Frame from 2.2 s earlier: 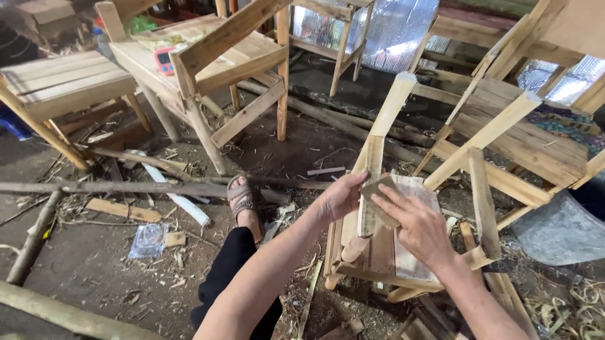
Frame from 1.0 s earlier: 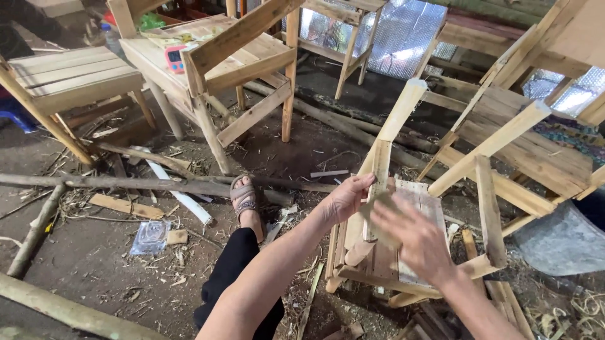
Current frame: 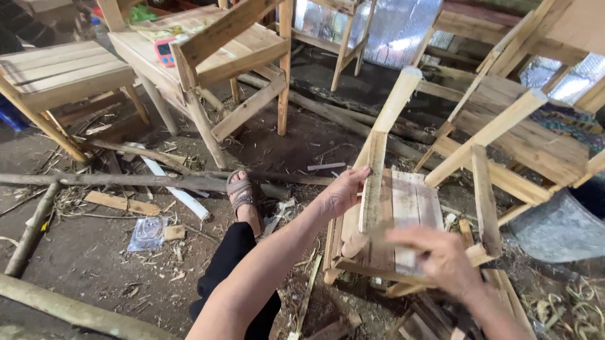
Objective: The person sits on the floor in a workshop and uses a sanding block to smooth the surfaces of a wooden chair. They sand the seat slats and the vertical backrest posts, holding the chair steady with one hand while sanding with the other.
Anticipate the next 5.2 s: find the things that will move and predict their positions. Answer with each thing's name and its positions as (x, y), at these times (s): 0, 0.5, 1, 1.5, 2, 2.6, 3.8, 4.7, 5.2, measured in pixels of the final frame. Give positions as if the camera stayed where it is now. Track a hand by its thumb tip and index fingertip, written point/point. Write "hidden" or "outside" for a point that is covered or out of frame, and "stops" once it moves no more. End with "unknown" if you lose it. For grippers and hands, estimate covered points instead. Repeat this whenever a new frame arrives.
small unfinished wooden armchair: (402, 206) (406, 210) (409, 209) (408, 207) (411, 208) (414, 209) (417, 212) (425, 214) (421, 220)
maroon sandpaper piece: (383, 236) (407, 232) (406, 233) (407, 234) (406, 242) (403, 247) (445, 286) (439, 302) (445, 311)
left hand: (370, 169)/(376, 176) (366, 213)/(368, 211) (373, 202)/(375, 206) (375, 192)/(378, 198) (392, 149)/(376, 126) (394, 150)/(369, 127) (499, 144)/(488, 135) (486, 158)/(472, 174) (485, 177)/(475, 200)
right hand: (407, 247)/(388, 242) (437, 250)/(408, 234) (439, 253)/(408, 236) (440, 253)/(408, 237) (440, 263)/(406, 245) (434, 263)/(405, 249) (469, 308)/(446, 296) (466, 326)/(437, 308) (482, 334)/(444, 311)

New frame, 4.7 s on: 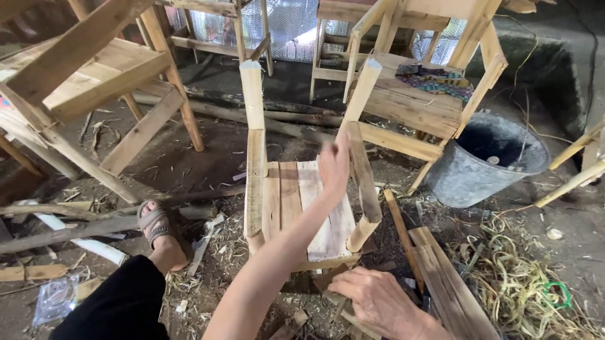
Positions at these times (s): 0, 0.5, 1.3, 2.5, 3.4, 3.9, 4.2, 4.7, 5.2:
small unfinished wooden armchair: (302, 200) (304, 207) (301, 208) (287, 204) (270, 201) (269, 206) (287, 202) (279, 211) (267, 223)
maroon sandpaper piece: (331, 282) (337, 289) (339, 288) (251, 208) (256, 197) (290, 190) (329, 273) (340, 251) (344, 217)
left hand: (346, 133)/(342, 150) (354, 150)/(350, 175) (378, 214)/(381, 218) (249, 149)/(268, 155) (253, 107)/(243, 112) (238, 155)/(238, 140) (264, 187)/(251, 170) (255, 203)/(246, 203) (257, 245)/(218, 256)
right hand: (355, 298)/(330, 288) (370, 300)/(336, 289) (372, 290)/(338, 281) (280, 210)/(241, 200) (276, 208)/(247, 189) (285, 204)/(275, 186) (323, 267)/(327, 275) (333, 255)/(331, 254) (341, 220)/(338, 217)

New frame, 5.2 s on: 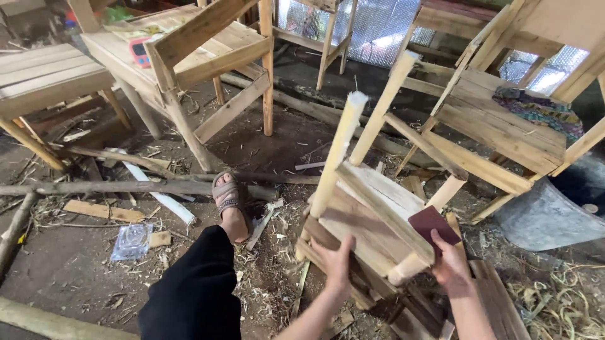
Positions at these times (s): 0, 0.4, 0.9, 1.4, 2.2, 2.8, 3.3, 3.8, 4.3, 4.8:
small unfinished wooden armchair: (369, 217) (371, 220) (386, 233) (386, 218) (385, 219) (397, 220) (384, 216) (379, 213) stops
maroon sandpaper piece: (434, 228) (439, 233) (391, 185) (350, 168) (380, 203) (330, 247) (450, 217) (445, 219) stops
left hand: (355, 235)/(304, 237) (344, 250)/(303, 248) (352, 192)/(351, 164) (337, 155)/(346, 173) (334, 193)/(343, 155) (362, 129)/(376, 130) (350, 151)/(361, 143) (352, 184)/(330, 174) (297, 169)/(309, 170) (319, 155)/(323, 161)
right hand: (433, 231)/(424, 226) (439, 235)/(448, 220) (415, 209)/(429, 205) (339, 168)/(359, 148) (392, 209)/(389, 199) (330, 251)/(327, 257) (453, 225)/(443, 226) (449, 225)/(445, 222) (446, 223)/(437, 230) (446, 223)/(442, 223)

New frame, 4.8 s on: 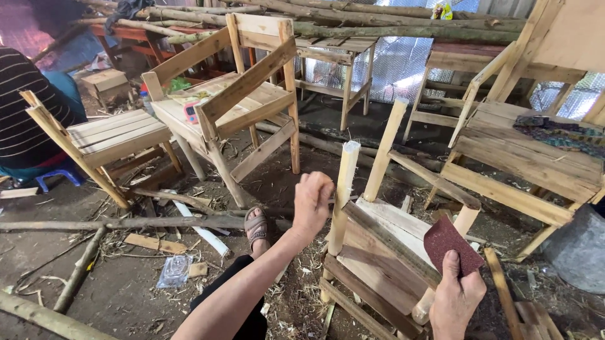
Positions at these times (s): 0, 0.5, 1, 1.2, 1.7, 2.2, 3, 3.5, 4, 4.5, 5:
small unfinished wooden armchair: (386, 241) (383, 242) (385, 244) (384, 244) (390, 237) (370, 242) (370, 239) (372, 242) (372, 242) (371, 244) (377, 251)
maroon sandpaper piece: (451, 247) (448, 247) (447, 247) (446, 247) (380, 248) (311, 228) (324, 227) (323, 231) (325, 232) (325, 235) (318, 240)
left hand: (324, 188)/(327, 193) (343, 181)/(351, 183) (347, 183)/(343, 193) (341, 206)/(342, 211) (376, 261)/(389, 245) (310, 215)/(319, 200) (327, 212)/(330, 204) (327, 213)/(330, 207) (329, 212)/(330, 206) (329, 213)/(331, 206) (317, 217)/(322, 212)
right hand: (453, 253)/(451, 254) (450, 253)/(445, 268) (449, 254)/(442, 266) (448, 253)/(447, 258) (389, 264)/(400, 243) (365, 208)/(364, 198) (364, 219)/(360, 226) (356, 173)/(357, 167) (358, 178)/(357, 170) (363, 182)/(361, 176) (469, 239)/(472, 244)

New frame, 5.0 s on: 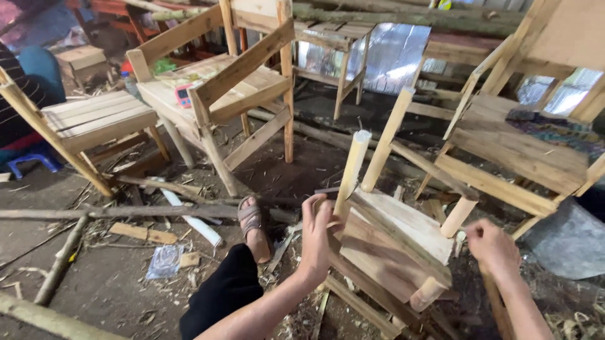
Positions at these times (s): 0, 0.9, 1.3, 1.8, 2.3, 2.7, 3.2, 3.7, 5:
small unfinished wooden armchair: (386, 236) (381, 234) (375, 232) (379, 237) (378, 241) (370, 239) (371, 241) (369, 242) (375, 231)
maroon sandpaper piece: (326, 225) (431, 256) (438, 255) (406, 233) (395, 232) (425, 245) (410, 233) (399, 225) (407, 233)
left hand: (326, 202)/(329, 197) (366, 195)/(361, 185) (364, 195)/(360, 188) (358, 194)/(356, 189) (358, 195)/(360, 183) (358, 192)/(355, 190) (359, 198)/(358, 192) (360, 201)/(361, 190) (354, 205)/(360, 190)
right hand: (467, 223)/(468, 229) (412, 250)/(418, 234) (414, 247)/(422, 229) (386, 227)/(403, 200) (382, 224)/(395, 199) (411, 239)/(418, 214) (402, 232)/(407, 220) (388, 223)/(403, 214) (403, 223)/(415, 221)

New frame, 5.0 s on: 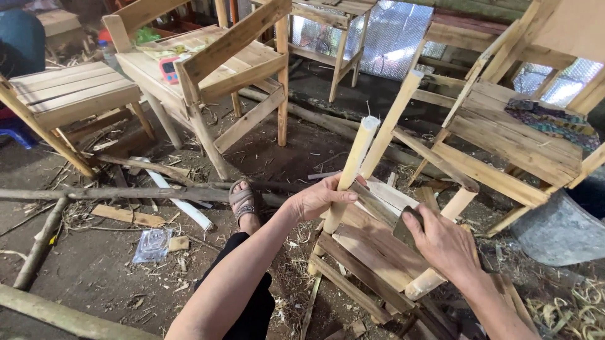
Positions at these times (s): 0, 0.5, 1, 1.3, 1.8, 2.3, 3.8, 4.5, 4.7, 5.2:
maroon sandpaper piece: (408, 229) (400, 221) (426, 241) (394, 211) (423, 238) (458, 248) (377, 190) (385, 202) (369, 184) (384, 204)
right hand: (406, 218)/(416, 216) (398, 206)/(411, 210) (416, 226)/(434, 238) (390, 205)/(401, 208) (418, 224)/(429, 234) (457, 230)/(458, 240) (370, 187)/(382, 191) (379, 197)/(392, 201) (362, 181)/(377, 189) (374, 192)/(389, 206)

